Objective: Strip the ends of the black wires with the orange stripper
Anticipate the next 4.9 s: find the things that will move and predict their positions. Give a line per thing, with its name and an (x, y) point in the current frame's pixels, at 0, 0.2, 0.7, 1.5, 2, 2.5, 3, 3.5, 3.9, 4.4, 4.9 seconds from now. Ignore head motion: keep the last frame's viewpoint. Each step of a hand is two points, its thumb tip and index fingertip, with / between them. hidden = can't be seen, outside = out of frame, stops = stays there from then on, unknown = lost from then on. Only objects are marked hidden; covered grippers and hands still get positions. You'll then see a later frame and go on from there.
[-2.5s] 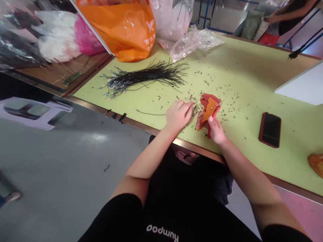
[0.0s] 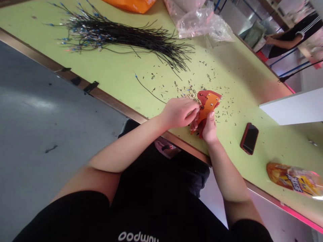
orange and red wire stripper: (207, 109) (207, 109) (216, 110) (213, 115) (213, 114) (212, 116) (212, 116) (210, 116) (211, 116) (210, 115) (208, 114)
single thin black wire: (164, 102) (164, 103) (162, 101) (161, 96) (162, 97) (162, 95) (161, 98) (161, 100) (160, 100) stops
left hand: (194, 109)/(193, 113) (195, 109)/(194, 112) (194, 105)/(195, 108) (195, 101)/(194, 103) (191, 101)/(197, 102) (191, 100)/(195, 102) (193, 100)/(194, 101) (195, 102)/(194, 102) (194, 102)/(194, 102) (193, 100)/(193, 101) (190, 99)/(192, 101)
right hand: (214, 110)/(197, 122) (213, 110)/(198, 122) (228, 110)/(202, 117) (229, 113)/(199, 125) (227, 112)/(201, 123) (229, 115)/(197, 124) (229, 115)/(197, 124) (222, 116)/(197, 125) (219, 116)/(200, 127) (211, 117)/(200, 127) (205, 119)/(199, 129)

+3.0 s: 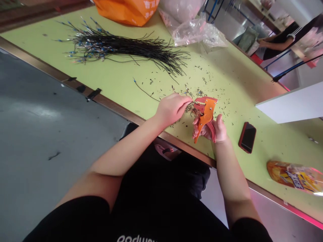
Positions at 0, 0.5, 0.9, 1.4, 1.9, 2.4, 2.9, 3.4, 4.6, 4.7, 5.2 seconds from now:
orange and red wire stripper: (207, 116) (205, 116) (206, 116) (205, 114) (203, 114) (238, 118) (205, 112) (206, 110) (209, 110) (209, 110) (214, 108)
single thin black wire: (158, 101) (158, 103) (158, 103) (158, 102) (156, 102) (152, 98) (160, 101) (163, 102) stops
left hand: (188, 101)/(190, 102) (190, 103)/(190, 104) (189, 103)/(190, 103) (189, 102)/(189, 103) (186, 100)/(188, 103) (180, 88)/(179, 92) (192, 106)/(191, 106) (192, 111)/(191, 114) (194, 113)/(191, 117) (194, 112)/(191, 116) (193, 110)/(191, 113)
right hand: (222, 114)/(194, 124) (215, 115)/(194, 125) (213, 115)/(196, 127) (205, 116)/(197, 127) (199, 118)/(195, 129) (226, 121)/(215, 121) (201, 116)/(193, 119) (206, 112)/(192, 115) (206, 112)/(198, 124) (207, 112)/(198, 123) (213, 110)/(201, 119)

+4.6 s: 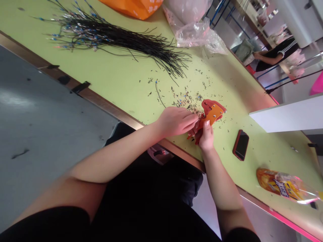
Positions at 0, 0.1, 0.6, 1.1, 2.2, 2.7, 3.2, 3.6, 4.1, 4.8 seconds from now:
single thin black wire: (165, 106) (164, 106) (163, 106) (162, 105) (161, 106) (163, 107) (164, 107) (161, 105) (158, 101) (159, 102)
left hand: (195, 119)/(191, 122) (195, 118)/(190, 122) (193, 116)/(191, 119) (192, 113)/(189, 118) (191, 114)/(187, 119) (193, 117)/(188, 122) (194, 117)/(189, 122) (191, 114)/(189, 118) (189, 107)/(189, 109) (189, 109)/(188, 110)
right hand: (207, 120)/(197, 130) (208, 120)/(197, 129) (215, 118)/(200, 125) (212, 119)/(192, 122) (214, 118)/(192, 114) (207, 119)/(194, 124) (205, 119)/(195, 129) (219, 119)/(198, 126) (224, 118)/(201, 132) (215, 119)/(198, 132)

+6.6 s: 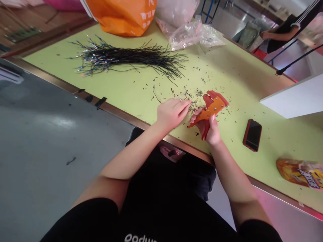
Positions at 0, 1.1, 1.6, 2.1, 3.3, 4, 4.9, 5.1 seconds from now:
orange and red wire stripper: (209, 112) (205, 111) (206, 111) hidden (200, 120) (201, 118) (202, 116) (205, 117)
single thin black wire: (160, 102) (165, 106) (167, 108) (166, 107) (163, 100) stops
left hand: (188, 104)/(189, 103) (191, 112)/(194, 111) (193, 114)/(193, 116) (192, 114)/(193, 115) (186, 105)/(187, 107) (187, 105)/(187, 107) (186, 103)/(186, 105) (176, 95)/(179, 99)
right hand: (212, 113)/(196, 115) (205, 112)/(194, 106) (208, 114)/(198, 112) unknown

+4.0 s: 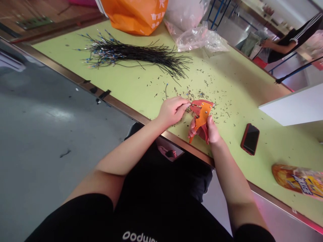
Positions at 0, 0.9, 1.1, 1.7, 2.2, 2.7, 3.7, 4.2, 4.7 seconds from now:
orange and red wire stripper: (202, 118) (203, 115) (206, 117) (211, 114) (207, 109) (191, 82) (194, 86) (194, 84) (205, 97)
single thin black wire: (167, 97) (166, 97) (166, 96) (170, 102) (174, 100) (174, 89) (175, 91) (173, 90) (173, 96)
left hand: (189, 104)/(189, 107) (188, 102)/(188, 105) (180, 94)/(182, 98) (198, 113)/(194, 111) (196, 115)/(191, 114) (184, 95)/(180, 99) (187, 97)/(181, 101) (186, 96)/(182, 101) (192, 105)/(189, 107)
right hand: (211, 115)/(193, 128) (200, 118)/(196, 129) (205, 123)/(200, 130) (211, 112)/(197, 113) (229, 114)/(207, 98) (239, 109)/(213, 97) (235, 114)/(222, 113) unknown

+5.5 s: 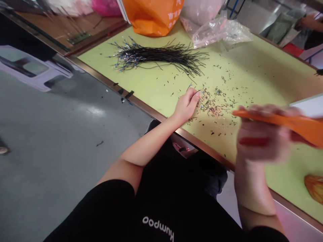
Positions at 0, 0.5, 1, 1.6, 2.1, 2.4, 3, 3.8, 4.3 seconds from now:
orange and red wire stripper: hidden hidden (254, 106) (221, 111) (218, 112) (217, 112) (219, 112) (261, 132) (230, 111)
single thin black wire: (188, 89) (185, 92) (183, 93) (182, 93) (182, 95) (181, 95) (182, 95) (181, 90) (183, 93)
left hand: (200, 93)/(198, 100) (200, 92)/(200, 99) (202, 93)/(199, 100) (203, 96)/(205, 100) (204, 97)/(205, 102) (204, 98)/(204, 102) (204, 99)/(203, 104) (182, 83)/(190, 89) (202, 95)/(202, 100)

